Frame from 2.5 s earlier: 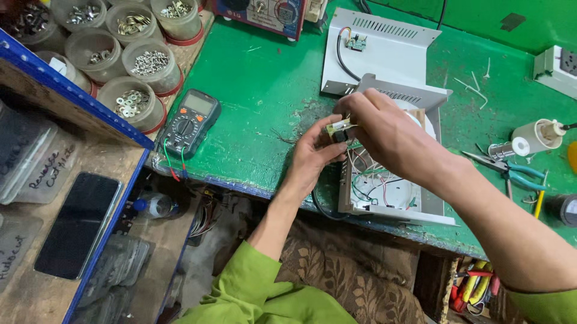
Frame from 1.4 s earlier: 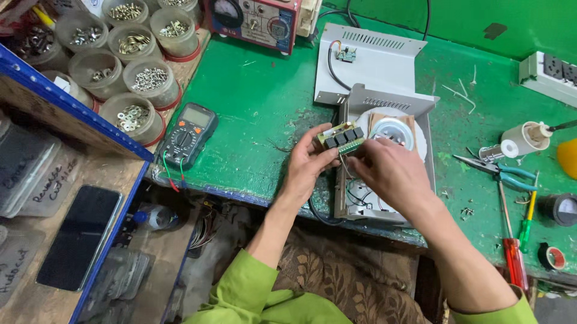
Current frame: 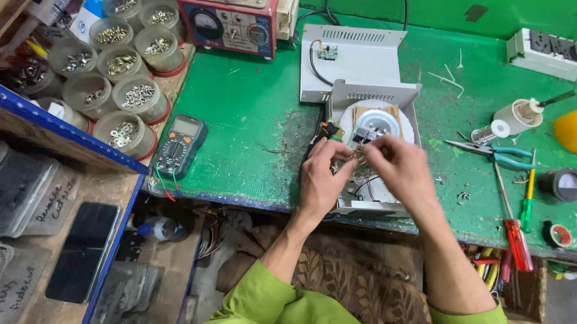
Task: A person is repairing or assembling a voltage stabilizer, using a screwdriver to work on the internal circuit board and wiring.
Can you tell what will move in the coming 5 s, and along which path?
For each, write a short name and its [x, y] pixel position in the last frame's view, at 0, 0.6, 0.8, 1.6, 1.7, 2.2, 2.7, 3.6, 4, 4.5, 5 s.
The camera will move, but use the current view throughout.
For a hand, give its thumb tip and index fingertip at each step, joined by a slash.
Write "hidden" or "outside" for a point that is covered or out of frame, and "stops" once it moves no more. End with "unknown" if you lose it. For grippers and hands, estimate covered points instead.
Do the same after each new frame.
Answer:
small yellow screwdriver: hidden hidden hidden hidden hidden hidden hidden hidden [403, 135] [389, 128] [382, 118]
left hand: [355, 164]/[350, 155] [354, 158]/[348, 157] [355, 160]/[346, 161] [355, 153]/[348, 157] [356, 153]/[348, 156] [357, 150]/[349, 153] [357, 150]/[352, 152] [353, 153]/[348, 152] stops
right hand: [365, 151]/[365, 151] [379, 156]/[382, 133] [378, 155]/[382, 134] [375, 150]/[384, 137] [375, 150]/[384, 137] [375, 150]/[384, 136] [373, 152]/[383, 136] [378, 153]/[384, 133] [410, 117]/[411, 106] [396, 113]/[397, 118] [366, 123]/[394, 117]

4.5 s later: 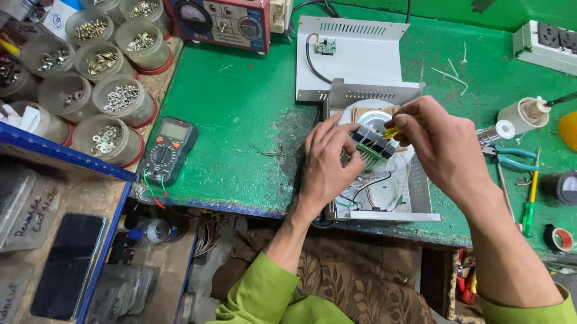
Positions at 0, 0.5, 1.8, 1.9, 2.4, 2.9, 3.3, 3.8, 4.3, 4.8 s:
green relay circuit board: [372, 144] [372, 146] [375, 145] [372, 146] [376, 146] [384, 152] [393, 155] [384, 152] [380, 150] [376, 147]
small yellow screwdriver: [392, 132] [385, 121] [388, 116] [386, 119] [384, 123] [378, 125] [379, 125] [381, 125] [390, 119] [401, 111]
bundle of thin white wires: [365, 164] [365, 165] [366, 163] [365, 164] [366, 165] [362, 172] [365, 170] [363, 171] [355, 169] [346, 166]
left hand: [353, 156]/[349, 155] [352, 158]/[346, 158] [351, 156]/[346, 156] [351, 156]/[346, 156] [354, 157]/[347, 155] [355, 157]/[351, 155] [357, 159]/[351, 156] [355, 158]/[349, 157] [357, 157]/[355, 147] [313, 171]/[294, 136]
right hand: [400, 117]/[401, 122] [367, 127]/[398, 120] [369, 125]/[399, 111] [367, 125]/[400, 115] [373, 134]/[387, 117] [377, 134]/[387, 104] [373, 129]/[377, 111] [381, 132]/[372, 102] [366, 139]/[364, 104] [382, 119]/[396, 85]

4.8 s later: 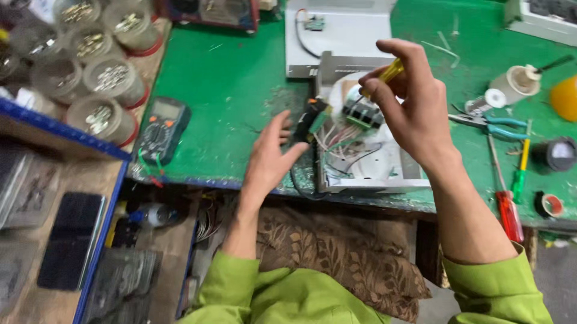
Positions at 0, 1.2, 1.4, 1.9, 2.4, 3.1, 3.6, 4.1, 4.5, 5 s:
yellow relay circuit board: [314, 119] [319, 109] [318, 108] [319, 108] [314, 110] [313, 111] [312, 111] [312, 109] [312, 108] [305, 102]
small yellow screwdriver: [386, 76] [354, 97] [348, 97] [337, 101] [323, 102] [323, 108] [322, 108] [336, 99] [349, 89] [369, 76]
left hand: [305, 145]/[286, 112] [317, 132]/[304, 95] [316, 132]/[304, 96] [315, 132]/[303, 95] [313, 134]/[303, 98] [314, 133]/[303, 96] [314, 131]/[303, 95] [312, 130]/[301, 94] [313, 128]/[302, 94] [300, 123]/[283, 93]
right hand: [367, 84]/[380, 48] [339, 106]/[344, 82] [335, 104]/[340, 78] [328, 107]/[332, 85] [324, 110]/[343, 102] [328, 109]/[332, 106] [321, 109]/[332, 100] [313, 109]/[337, 96] [320, 110]/[326, 95] [361, 93]/[364, 57]

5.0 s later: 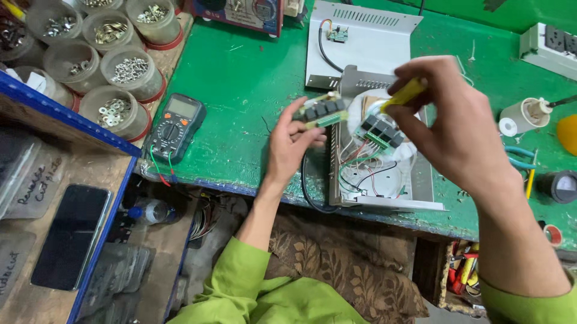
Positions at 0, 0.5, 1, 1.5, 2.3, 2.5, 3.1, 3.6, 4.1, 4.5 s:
yellow relay circuit board: [324, 112] [310, 123] [304, 129] stops
small yellow screwdriver: [403, 95] [454, 132] [418, 145] [414, 147] [412, 137] [413, 134] [414, 134] [413, 135] [413, 135] [418, 138]
left hand: [318, 132]/[303, 100] [305, 138]/[292, 107] [351, 158]/[333, 161] [334, 149]/[331, 153] [352, 144]/[354, 139] [356, 144]/[355, 142] stops
right hand: [392, 111]/[401, 76] [451, 142]/[437, 115] [397, 152]/[398, 135] [396, 151]/[398, 137] [386, 150]/[394, 127] [390, 148]/[396, 128] [389, 145]/[398, 132] [388, 146]/[395, 131] [388, 147]/[397, 131] [391, 144]/[398, 123]

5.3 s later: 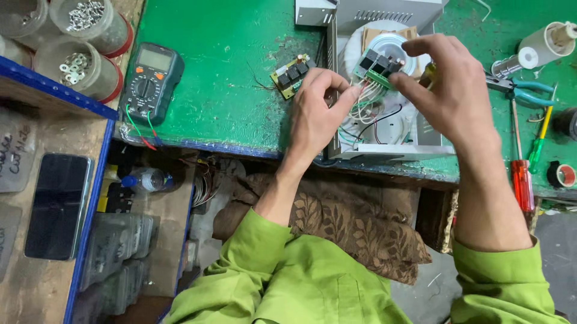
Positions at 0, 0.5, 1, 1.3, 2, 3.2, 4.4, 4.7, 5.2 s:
small yellow screwdriver: [429, 72] [420, 82] [421, 82] [421, 83] [420, 80] [412, 42] [396, 34] [377, 36] [383, 34]
left hand: [356, 90]/[347, 96] [355, 90]/[346, 95] [355, 86]/[348, 93] [358, 85]/[349, 92] [362, 87]/[355, 87] [358, 84]/[353, 86] [358, 86]/[351, 87] [360, 85]/[353, 87] [365, 86]/[358, 86]
right hand: [391, 80]/[403, 52] [389, 92]/[397, 63] [390, 92]/[397, 63] [389, 93]/[397, 62] [386, 92]/[395, 62] [426, 24]/[436, 22] [384, 46]/[400, 29] [369, 47]/[409, 22] [367, 46]/[402, 20]

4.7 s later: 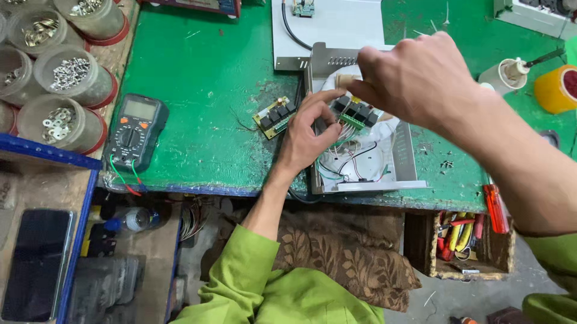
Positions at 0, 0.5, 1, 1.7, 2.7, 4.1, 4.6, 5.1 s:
green relay circuit board: [354, 113] [354, 115] [359, 115] [355, 117] [345, 114] [344, 116] [347, 114] [341, 112]
right hand: [342, 95]/[376, 72] [340, 93]/[369, 70] [345, 85]/[378, 74] [358, 94]/[358, 71] [347, 100]/[327, 69] [333, 96]/[328, 83] [341, 98]/[325, 71] [341, 96]/[333, 68]

